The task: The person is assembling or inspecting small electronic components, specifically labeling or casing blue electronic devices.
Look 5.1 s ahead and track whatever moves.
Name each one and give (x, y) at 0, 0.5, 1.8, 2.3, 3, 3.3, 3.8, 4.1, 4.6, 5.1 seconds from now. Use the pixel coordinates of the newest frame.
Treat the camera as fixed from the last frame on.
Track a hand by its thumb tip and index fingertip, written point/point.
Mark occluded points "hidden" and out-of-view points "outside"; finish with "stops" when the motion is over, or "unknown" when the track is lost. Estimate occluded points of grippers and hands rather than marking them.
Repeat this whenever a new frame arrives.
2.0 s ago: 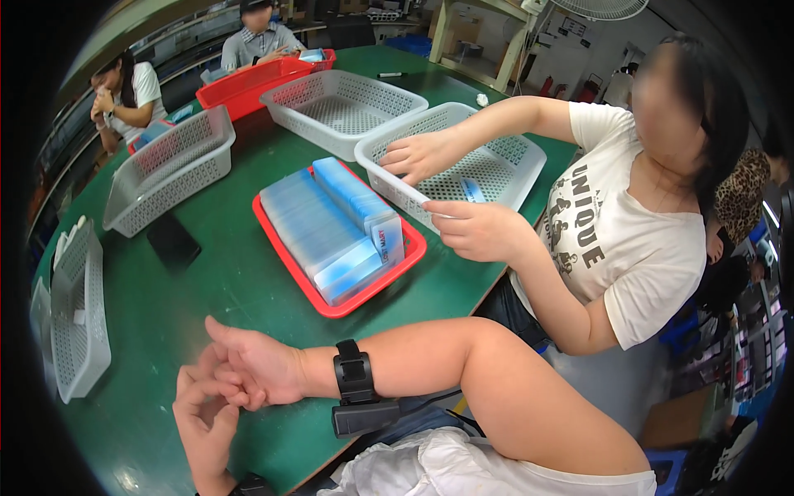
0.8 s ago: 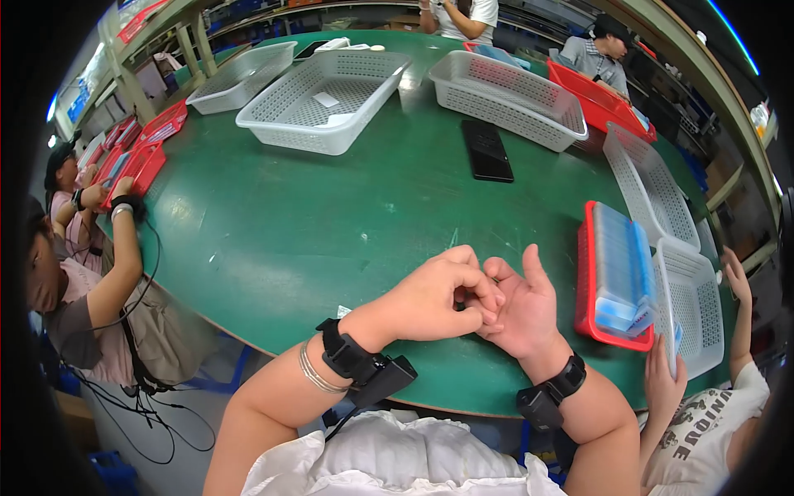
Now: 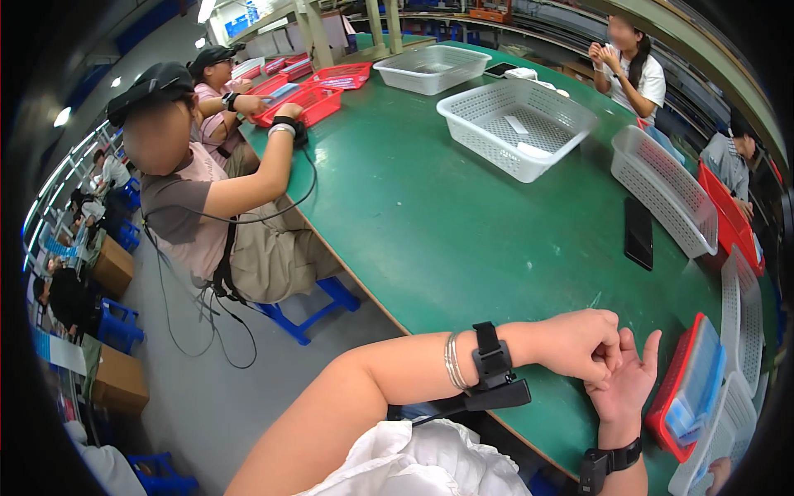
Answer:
black smartphone: (638, 232) (638, 232) (638, 232) (638, 232) (638, 232) (638, 232) (638, 232) (638, 232) (634, 225) (619, 279)
left hand: (600, 377)/(608, 367) (598, 366)/(602, 366) (597, 389)/(605, 361) (599, 389)/(608, 361) (601, 386)/(604, 362) (617, 331)/(616, 317) (603, 288)/(599, 273) (588, 290)/(582, 285) (588, 296)/(581, 292) (587, 300)/(579, 294)
right hand: (658, 330)/(628, 334) (657, 329)/(627, 331) (658, 325)/(629, 332) (658, 329)/(631, 334) (656, 329)/(622, 335) (654, 328)/(622, 339) (625, 285)/(622, 289) (619, 244)/(659, 241) (624, 243)/(658, 248) (635, 321)/(667, 295)

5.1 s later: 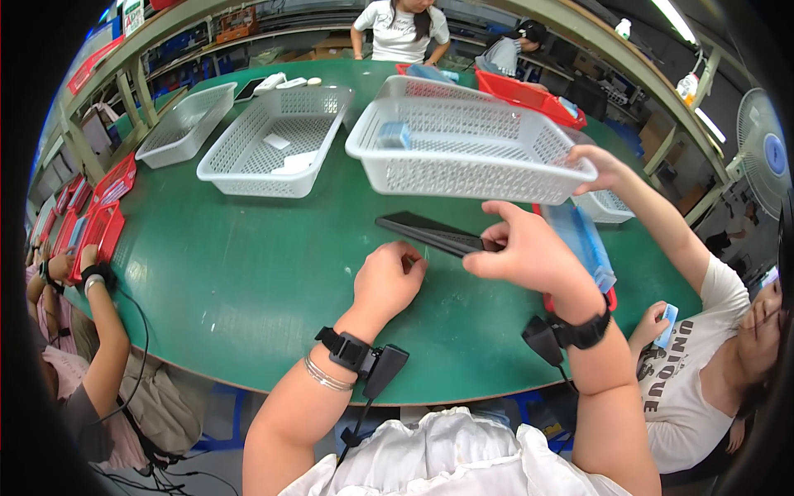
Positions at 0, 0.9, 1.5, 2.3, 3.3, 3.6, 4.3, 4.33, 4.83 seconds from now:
left hand: (422, 262)/(412, 260) (428, 270)/(419, 270) (429, 266)/(421, 265) (438, 295)/(431, 289) (439, 280)/(438, 271) (444, 285)/(445, 270) (462, 284)/(447, 226) (462, 282)/(445, 223) (458, 264)/(459, 239)
right hand: (473, 262)/(493, 213) outside (447, 157)/(465, 118) (438, 281)/(430, 272) (438, 268)/(429, 264) (442, 266)/(434, 266) (469, 249)/(456, 233) (473, 250)/(457, 231) (477, 278)/(451, 240)

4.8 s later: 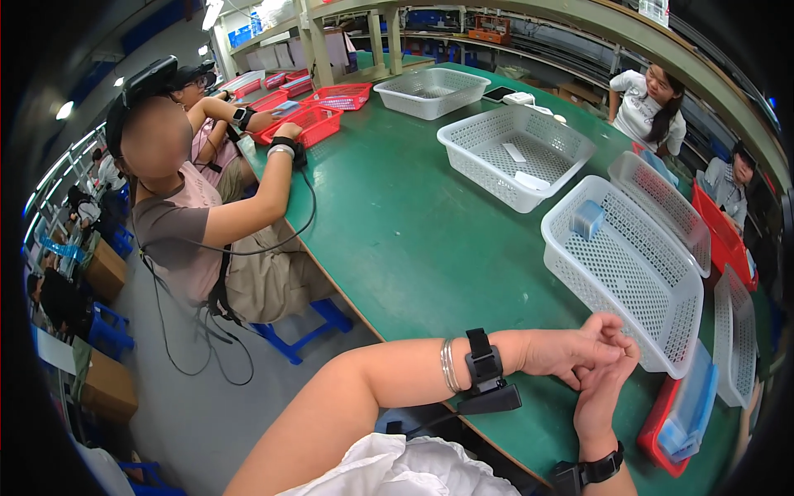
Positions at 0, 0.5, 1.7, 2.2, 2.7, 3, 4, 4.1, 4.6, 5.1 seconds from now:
white perforated plastic basket: (515, 155) (515, 155) (515, 155) (515, 155) (515, 155) (515, 155) (515, 155) (515, 155) (462, 211) (457, 220)
blue and white LOST MARY panel: (519, 183) (519, 183) (519, 183) (519, 183) (519, 183) (519, 183) (519, 183) (519, 183) (519, 183) (430, 258)
left hand: (620, 349)/(625, 331) (621, 398)/(615, 402) (610, 394)/(605, 398) (608, 390)/(605, 393) (621, 382)/(617, 381) (626, 396)/(624, 389) (526, 223)/(548, 176) (497, 204)/(518, 172) (456, 280)/(446, 247) (435, 270)/(455, 221)
right hand: (622, 371)/(619, 328) (567, 415)/(595, 338) (521, 401)/(581, 341) (517, 402)/(575, 340) (519, 403)/(582, 337) (521, 405)/(583, 339) (549, 378)/(586, 336) (542, 380)/(570, 343) (530, 387)/(543, 365) (531, 390)/(535, 380)

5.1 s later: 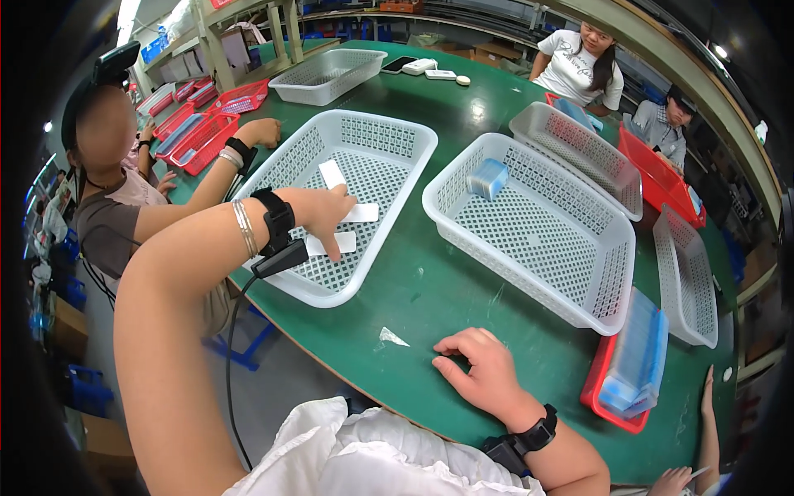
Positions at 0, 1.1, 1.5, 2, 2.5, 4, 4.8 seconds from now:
blue and white LOST MARY panel: (357, 213) (338, 171) (338, 173) (345, 141) (489, 386) (454, 374) (441, 362)
blue and white LOST MARY panel: (333, 175) hidden hidden hidden (445, 415) (455, 373) (440, 356)
blue and white LOST MARY panel: (331, 243) (309, 187) (308, 187) (312, 164) (437, 377) (457, 340) (441, 334)
left hand: (332, 255)/(348, 203) (319, 190)/(332, 158) (317, 192)/(332, 164) (325, 169)/(336, 141) (471, 398)/(479, 361) (463, 358)/(474, 304) (429, 342)/(439, 312)
right hand: (440, 362)/(442, 351) (444, 362)/(441, 353) (444, 361)/(441, 352) (442, 364)/(441, 359) (511, 308)/(483, 308) (472, 335)/(472, 321) (478, 353)/(468, 345)

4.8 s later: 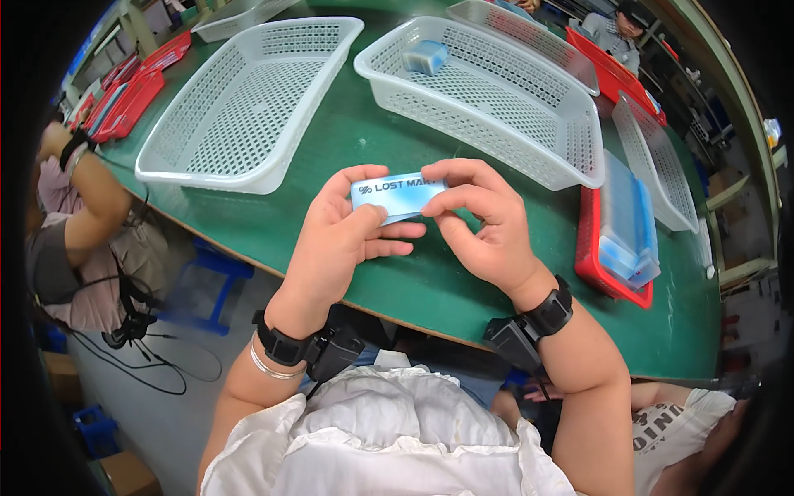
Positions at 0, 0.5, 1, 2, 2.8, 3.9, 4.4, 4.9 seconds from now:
blue and white LOST MARY panel: (397, 195) (393, 215) (389, 205) (447, 180) (402, 196) (409, 205) (425, 198) (417, 228)
blue and white LOST MARY panel: (397, 205) (384, 216) (381, 205) (382, 185) (363, 185) (367, 189) (338, 177) (394, 205)
blue and white LOST MARY panel: (397, 210) (383, 219) (380, 208) (379, 187) (360, 193) (364, 196) (338, 180) (356, 201)
left hand: (383, 206)/(389, 175) (379, 224)/(377, 172) (365, 210)/(372, 182) (359, 193)/(348, 155) (364, 193)/(345, 168) (364, 194)/(349, 171) (311, 186)/(307, 165) (370, 199)/(350, 175)
right hand: (444, 211)/(431, 199) (408, 219)/(408, 200) (405, 212)/(405, 196) (442, 186)/(436, 178) (439, 192)/(427, 182) (452, 181)/(433, 190) (446, 190)/(442, 191) (431, 204)/(431, 187)

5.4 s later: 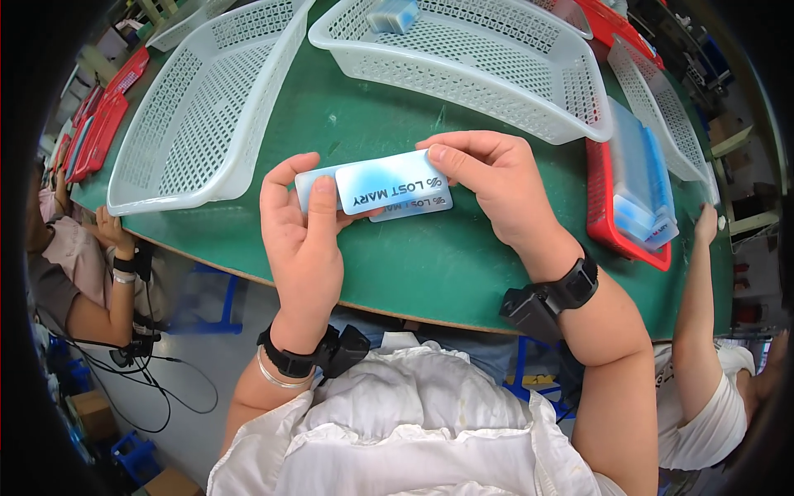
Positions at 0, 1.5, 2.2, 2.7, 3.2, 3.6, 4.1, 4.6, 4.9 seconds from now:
blue and white LOST MARY panel: (391, 181) (373, 176) (394, 200) (401, 209) (401, 209) (401, 209) (414, 204) (420, 200) (410, 202)
blue and white LOST MARY panel: (328, 188) (323, 193) (291, 177) (381, 187) (386, 184) (398, 193) (414, 195) (420, 191) (408, 197)
left hand: (320, 177)/(317, 153) (322, 186)/(300, 163) (257, 196)/(247, 170) (328, 182)/(337, 158) (316, 181)/(334, 156) (317, 190)/(305, 158) (396, 215)/(391, 178) (402, 218)/(405, 176) (404, 215)/(396, 177)
right hand: (431, 155)/(418, 148) (428, 161)/(425, 132) (429, 194)/(429, 174) (417, 169)/(405, 166) (423, 159)/(411, 163) (424, 172)/(423, 163) (431, 218)/(430, 175) (427, 212)/(421, 177) (430, 193)/(418, 149)

